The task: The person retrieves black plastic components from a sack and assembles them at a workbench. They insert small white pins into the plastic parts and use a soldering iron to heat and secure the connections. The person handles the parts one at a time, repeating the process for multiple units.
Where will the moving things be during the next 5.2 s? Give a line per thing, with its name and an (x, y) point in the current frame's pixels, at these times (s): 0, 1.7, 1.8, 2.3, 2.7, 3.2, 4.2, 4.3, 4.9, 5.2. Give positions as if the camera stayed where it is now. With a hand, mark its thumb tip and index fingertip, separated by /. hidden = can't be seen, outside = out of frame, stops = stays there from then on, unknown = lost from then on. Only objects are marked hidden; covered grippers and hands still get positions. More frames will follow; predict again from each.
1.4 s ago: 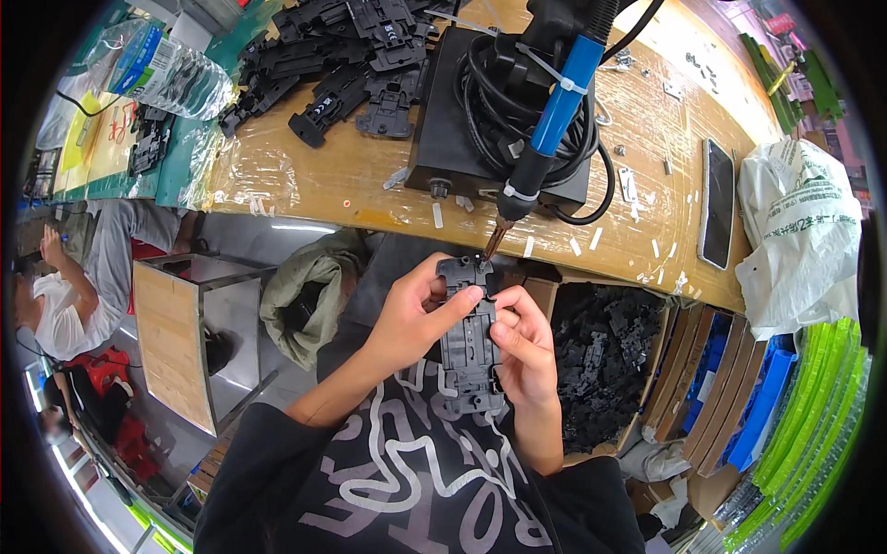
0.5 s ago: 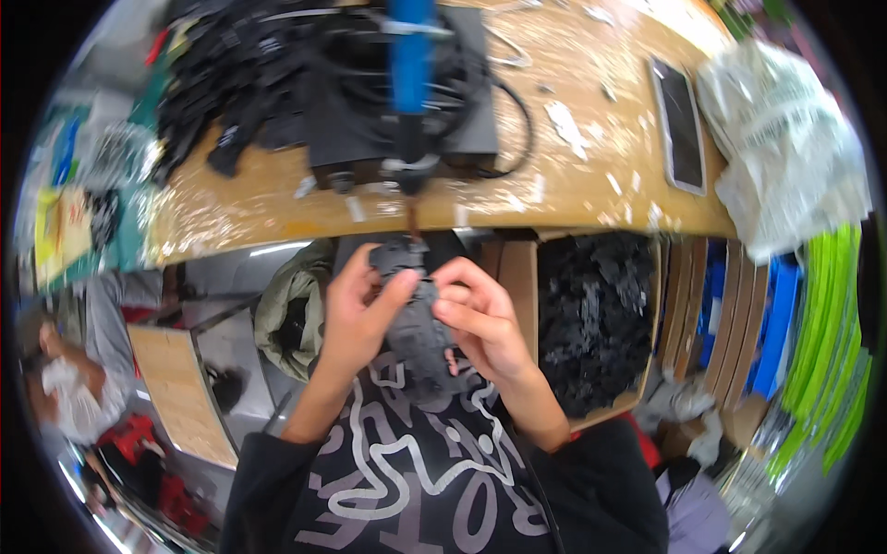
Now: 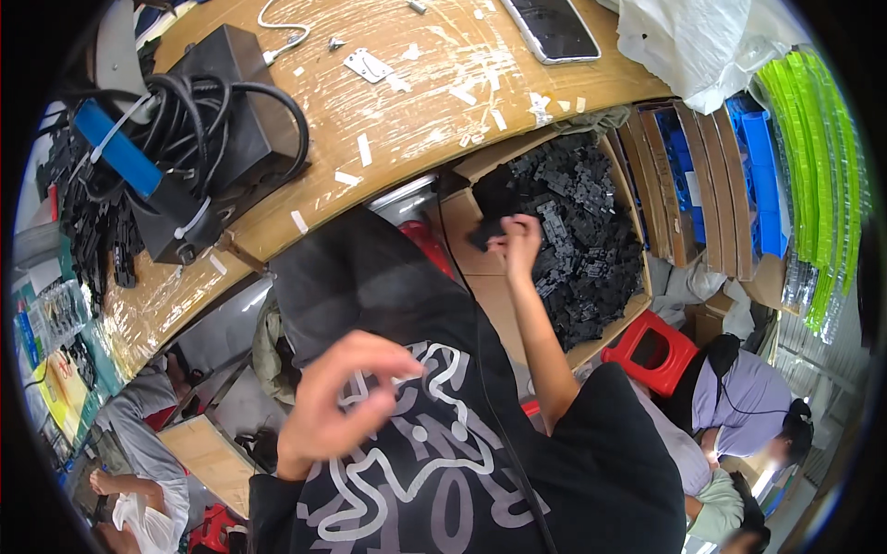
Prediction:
black plastic chassis plate: hidden hidden hidden hidden hidden hidden (64, 285) (83, 295) (260, 359) (277, 355)
small silvery-white pin: hidden hidden hidden hidden hidden hidden (476, 146) (457, 160) (344, 280) (351, 272)
right hand: (506, 218)/(513, 216) outside outside outside outside outside (478, 152)/(499, 138) (457, 163)/(482, 146) (340, 297)/(354, 258) (350, 284)/(367, 250)

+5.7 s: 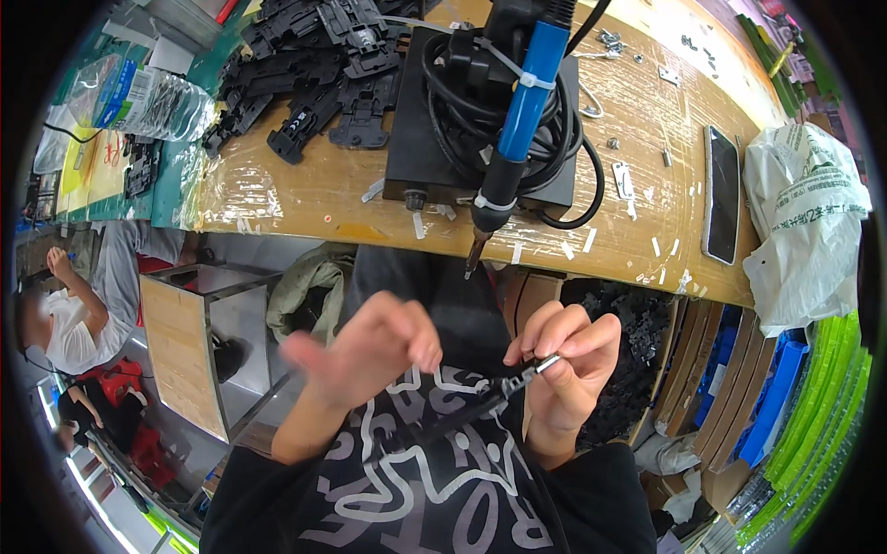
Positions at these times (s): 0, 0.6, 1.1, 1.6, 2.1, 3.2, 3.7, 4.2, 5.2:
black plastic chassis plate: (464, 409) (439, 367) (445, 345) (449, 344) (449, 343) (452, 334) (452, 337) (452, 337) (587, 326)
left hand: (323, 358)/(414, 328) (455, 338)/(475, 324) (452, 307)/(451, 293) (455, 307)/(454, 293) (454, 313)/(452, 294) (455, 301)/(459, 277) (455, 307)/(457, 285) (455, 308)/(457, 284) (337, 251)/(345, 248)
right hand: (546, 360)/(572, 350) (486, 332)/(508, 308) (458, 355)/(467, 339) (461, 357)/(471, 342) (462, 360)/(469, 341) (466, 349)/(473, 329) (467, 350)/(474, 333) (467, 350)/(475, 335) (587, 326)/(590, 329)

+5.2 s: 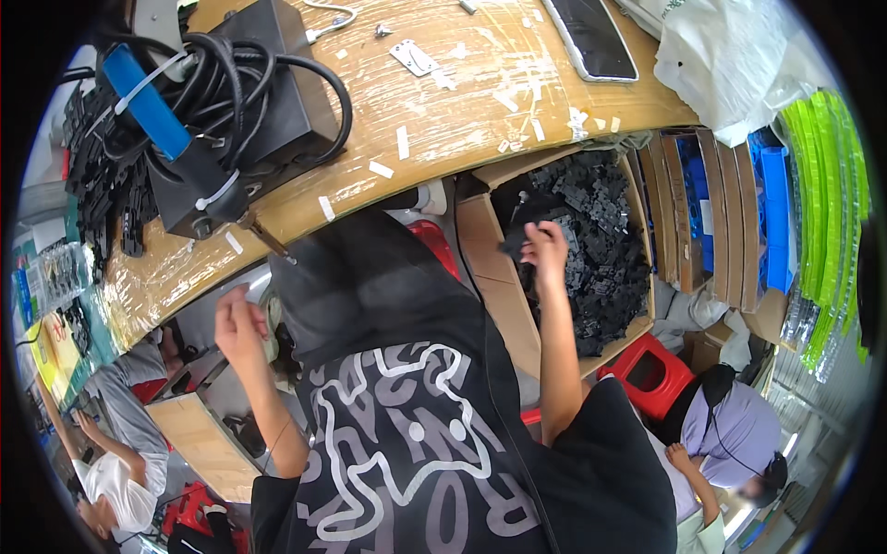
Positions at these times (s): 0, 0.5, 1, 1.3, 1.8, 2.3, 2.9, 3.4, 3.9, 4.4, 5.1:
black plastic chassis plate: hidden hidden hidden (74, 237) (77, 234) (71, 306) (183, 421) (262, 433) (169, 447) (251, 426) (247, 417)
small silvery-white pin: hidden hidden hidden hidden hidden hidden (334, 350) (341, 362) (334, 366) (358, 324) (363, 325)
left hand: (236, 295)/(245, 287) (211, 310)/(222, 309) (164, 314)/(165, 308) (125, 281)/(97, 274) (106, 253)/(95, 242) (95, 342)/(84, 338) (153, 380)/(153, 330) (279, 366)/(292, 321) (158, 399)/(146, 402) (221, 473)/(276, 304) (234, 447)/(263, 423)
right hand: (530, 225)/(536, 227) (625, 191)/(622, 181) outside outside outside outside (340, 355)/(340, 336) (342, 374)/(352, 353) (342, 369)/(340, 350) (363, 327)/(370, 308) (367, 325)/(375, 304)

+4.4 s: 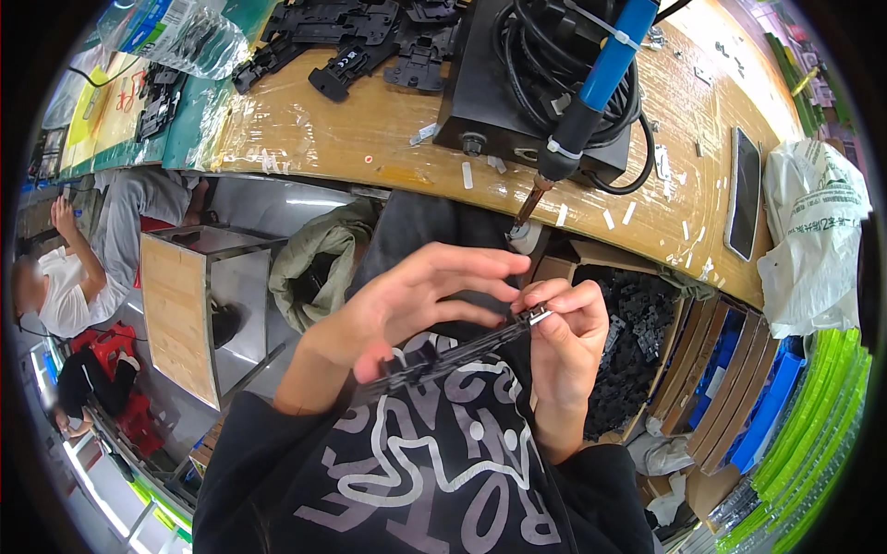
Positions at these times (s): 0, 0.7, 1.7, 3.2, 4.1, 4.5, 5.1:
black plastic chassis plate: (446, 355) (463, 344) (471, 377) (477, 312) (482, 310) stops
left hand: (356, 388)/(499, 256) (343, 358)/(410, 352) (493, 358)/(521, 295) (496, 260)/(495, 241) (502, 258)/(498, 237) (500, 257)/(499, 237) (499, 250)/(497, 228)
right hand: (544, 321)/(558, 310) (560, 322)/(573, 311) (529, 357)/(536, 353) (514, 296)/(510, 284) (517, 292)/(512, 282) (517, 289)/(513, 282) (517, 283)/(513, 276)

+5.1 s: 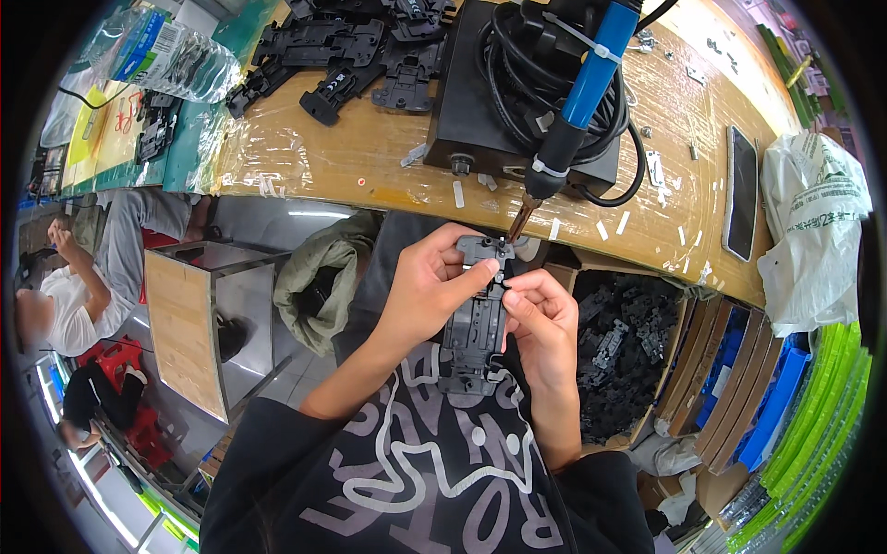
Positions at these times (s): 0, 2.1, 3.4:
left hand: (493, 265)/(492, 243) (481, 261)/(485, 247) (300, 104)/(280, 60)
right hand: (512, 296)/(508, 290) (507, 292)/(502, 287) (742, 131)/(743, 117)

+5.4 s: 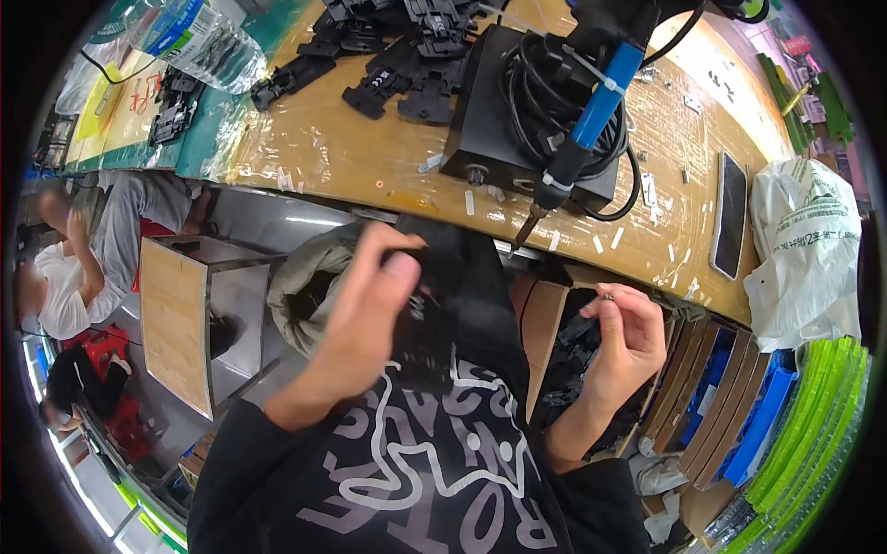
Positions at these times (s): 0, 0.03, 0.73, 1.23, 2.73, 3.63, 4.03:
black plastic chassis plate: (427, 316) (432, 328) (505, 346) (506, 342) (486, 335) (490, 331) (487, 327)
small silvery-white pin: (607, 295) (602, 298) (534, 341) (521, 336) hidden hidden hidden
left hand: (391, 250)/(398, 254) (418, 271)/(417, 276) (529, 364)/(518, 339) (522, 363)/(505, 337) (488, 290)/(489, 282) (495, 283)/(495, 275) (493, 277)/(492, 274)
right hand: (607, 302)/(617, 296) (602, 304)/(613, 298) (537, 345)/(551, 331) (528, 341)/(538, 328) (504, 336)/(507, 325) (510, 330)/(511, 320) (507, 326)/(508, 314)

